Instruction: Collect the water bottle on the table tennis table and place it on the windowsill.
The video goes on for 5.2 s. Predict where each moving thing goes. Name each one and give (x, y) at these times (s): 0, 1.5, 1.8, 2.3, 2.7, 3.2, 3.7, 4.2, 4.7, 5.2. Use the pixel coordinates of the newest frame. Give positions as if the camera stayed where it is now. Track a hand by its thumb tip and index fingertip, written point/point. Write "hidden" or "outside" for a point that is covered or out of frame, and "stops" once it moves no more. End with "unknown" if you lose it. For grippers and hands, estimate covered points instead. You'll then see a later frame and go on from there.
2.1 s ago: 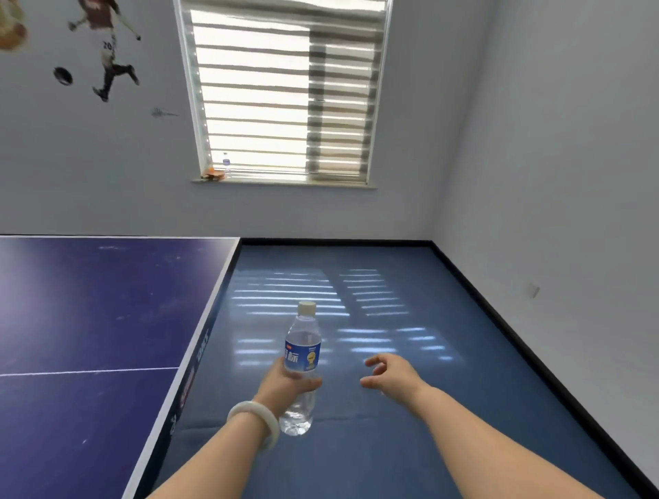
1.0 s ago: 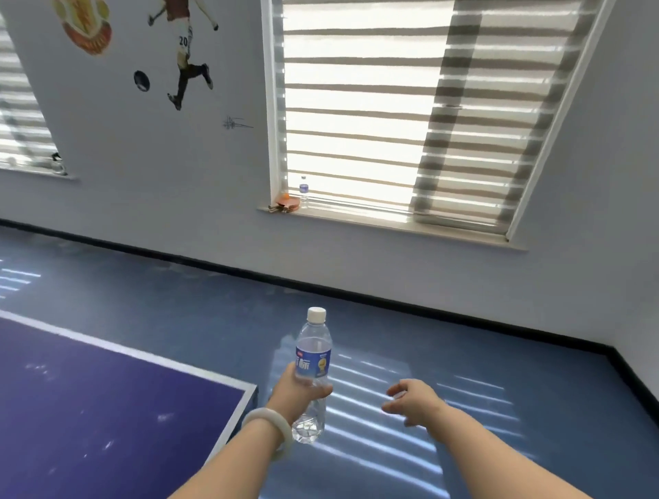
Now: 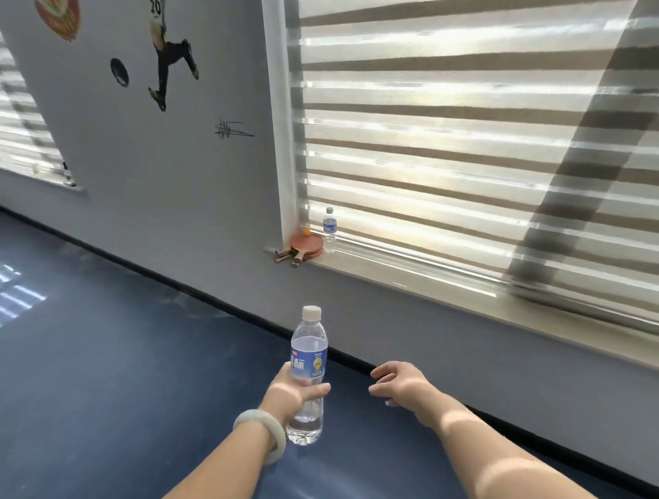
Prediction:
clear water bottle with blue label: (308, 374) (343, 222) (340, 227) (340, 231) (341, 231) (341, 231) hidden hidden hidden hidden
left hand: (334, 393)/(313, 375) (317, 241)/(309, 242) (315, 245)/(308, 246) (315, 243)/(309, 243) (319, 243)/(313, 243) (297, 238)/(291, 237) (186, 219)/(179, 222) (92, 192)/(82, 196) (67, 177)/(57, 177) (16, 175)/(8, 179)
right hand: (370, 392)/(372, 381) (335, 243)/(345, 236) (334, 246)/(343, 239) (334, 250)/(345, 245) (337, 255)/(348, 252) (310, 249)/(311, 241) (227, 228)/(224, 223) (140, 197)/(138, 194) (91, 178)/(95, 179) (48, 176)/(51, 174)

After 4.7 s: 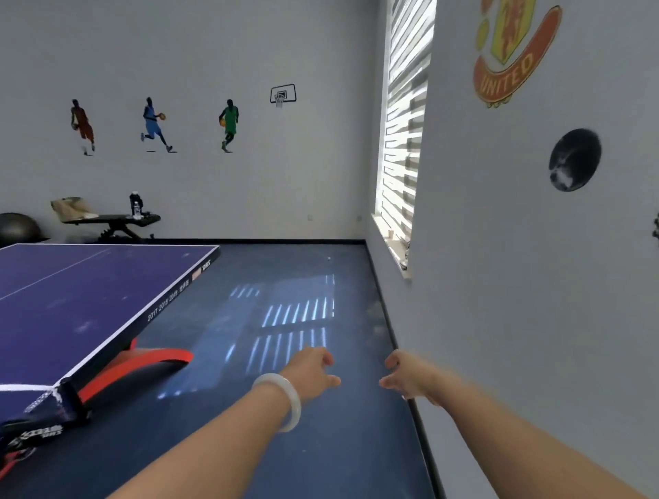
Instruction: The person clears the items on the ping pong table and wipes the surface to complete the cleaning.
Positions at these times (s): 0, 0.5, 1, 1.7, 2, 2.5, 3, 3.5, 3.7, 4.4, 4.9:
clear spray bottle with black trigger: (406, 258) (406, 258) (406, 258) (406, 258) (406, 258) (406, 258) (412, 258) (401, 256) (387, 252) (332, 236) (287, 244)
gray rag: hidden hidden hidden (412, 269) (412, 269) (412, 269) (411, 270) (408, 271) (399, 263) (356, 244) (308, 243)
left hand: (338, 378)/(331, 361) (327, 288)/(321, 288) (350, 253)/(345, 253) (359, 239)/(357, 239) (373, 241)/(372, 242) (385, 247)/(385, 249) (407, 253)/(412, 251) (403, 252)/(403, 251) (389, 248)/(390, 246) (338, 231)/(336, 232) (292, 239)/(291, 238)
right hand: (383, 384)/(394, 374) (359, 298)/(367, 291) (374, 260)/(381, 261) (378, 248)/(384, 252) (387, 251)/(393, 256) (402, 257)/(412, 261) (404, 263)/(417, 263) (402, 265)/(406, 266) (398, 256)/(399, 257) (351, 240)/(355, 239) (301, 240)/(305, 238)

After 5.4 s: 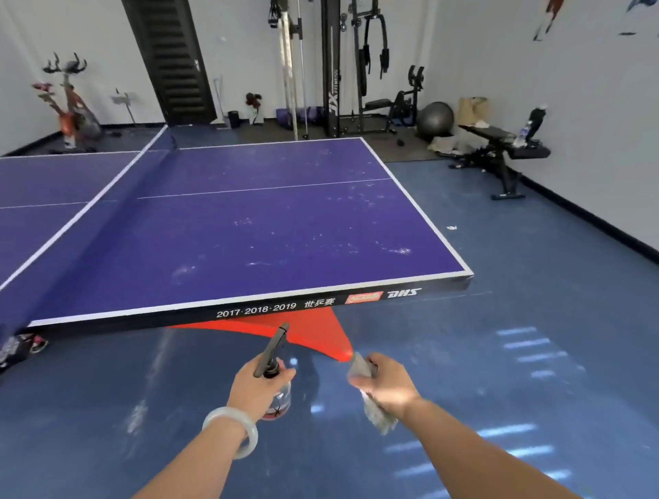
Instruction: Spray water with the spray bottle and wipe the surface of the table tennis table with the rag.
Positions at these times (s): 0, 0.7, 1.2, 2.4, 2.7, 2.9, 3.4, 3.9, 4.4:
clear spray bottle with black trigger: (274, 379) (145, 342) (35, 344) (25, 316) (34, 315) (42, 315) (50, 315) (50, 315) (36, 330)
gray rag: (372, 394) (235, 308) (137, 305) (93, 301) (95, 302) (94, 300) (95, 303) (92, 302) (97, 308)
left hand: (290, 379)/(280, 380) (161, 328)/(151, 342) (45, 325)/(42, 337) (36, 308)/(33, 305) (49, 307)/(41, 294) (62, 308)/(54, 295) (67, 301)/(65, 298) (69, 296)/(68, 298) (60, 315)/(59, 310)
right hand: (354, 381)/(367, 380) (211, 303)/(220, 297) (108, 297)/(123, 299) (86, 289)/(87, 289) (88, 285)/(90, 290) (95, 273)/(88, 286) (93, 292)/(94, 291) (97, 298)/(88, 288) (101, 302)/(100, 295)

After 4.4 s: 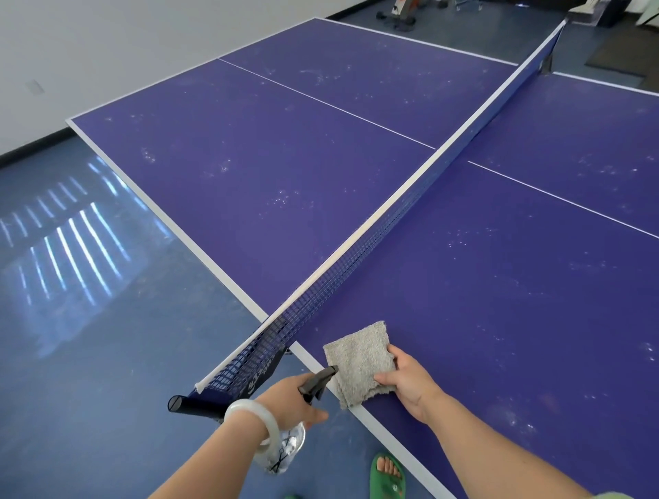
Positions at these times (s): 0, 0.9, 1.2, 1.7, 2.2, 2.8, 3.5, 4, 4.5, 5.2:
clear spray bottle with black trigger: (295, 422) (284, 423) (311, 399) (281, 424) (314, 410) (287, 412) (277, 424) (265, 433) (265, 436) (270, 415)
gray rag: (360, 363) (359, 365) (360, 364) (359, 364) (360, 363) (375, 324) (359, 344) (328, 340) (330, 327) (375, 272)
left hand: (326, 414)/(329, 393) (320, 412)/(326, 393) (343, 394)/(357, 353) (311, 414)/(314, 396) (345, 402)/(360, 354) (313, 397)/(316, 357) (300, 410)/(292, 375) (287, 414)/(277, 372) (287, 414)/(279, 385) (289, 398)/(281, 379)
right hand: (373, 383)/(374, 349) (372, 382)/(376, 348) (373, 382)/(373, 350) (371, 382)/(376, 348) (372, 382)/(375, 349) (386, 336)/(385, 306) (351, 377)/(340, 352) (311, 370)/(304, 344) (317, 345)/(308, 321) (365, 283)/(361, 264)

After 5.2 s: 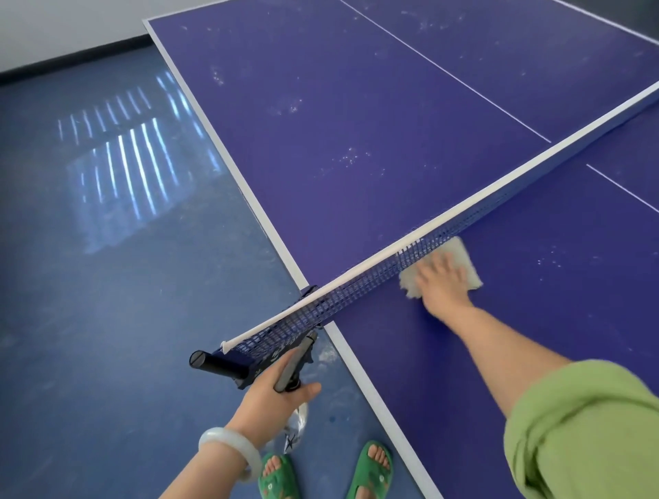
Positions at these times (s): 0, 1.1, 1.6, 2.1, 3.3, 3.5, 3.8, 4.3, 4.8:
clear spray bottle with black trigger: (292, 396) (361, 327) (373, 312) (363, 311) stops
gray rag: (440, 269) (444, 339) (461, 370) (428, 425) (543, 495) outside (533, 425) (514, 386) (524, 385)
left hand: (317, 385)/(313, 362) (392, 320)/(387, 290) (405, 311)/(394, 272) (354, 359)/(334, 315) (444, 380)/(431, 340) stops
right hand: (424, 278)/(424, 256) (423, 359)/(423, 321) (453, 361)/(456, 338) (409, 426)/(421, 394) (519, 482)/(534, 449) outside (510, 417)/(522, 389) (496, 374)/(510, 348) (507, 371)/(524, 355)

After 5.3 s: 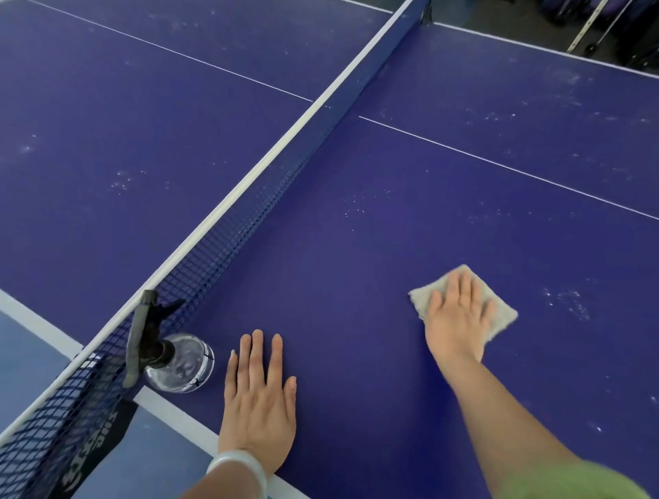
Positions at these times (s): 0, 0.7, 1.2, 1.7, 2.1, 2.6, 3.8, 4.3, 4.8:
gray rag: (462, 307) (384, 421) outside outside outside (553, 443) (503, 401) (557, 479) outside
left hand: (285, 376)/(269, 343) (288, 378)/(270, 342) (289, 382)/(270, 343) (418, 398)/(393, 357) (420, 407)/(387, 366) (422, 404)/(388, 363) (420, 405)/(387, 362) stops
right hand: (443, 295)/(462, 274) (363, 412)/(388, 380) (430, 492)/(466, 462) outside outside/(609, 497) (530, 437)/(533, 396) (481, 392)/(488, 356) (539, 458)/(564, 428) outside/(566, 485)

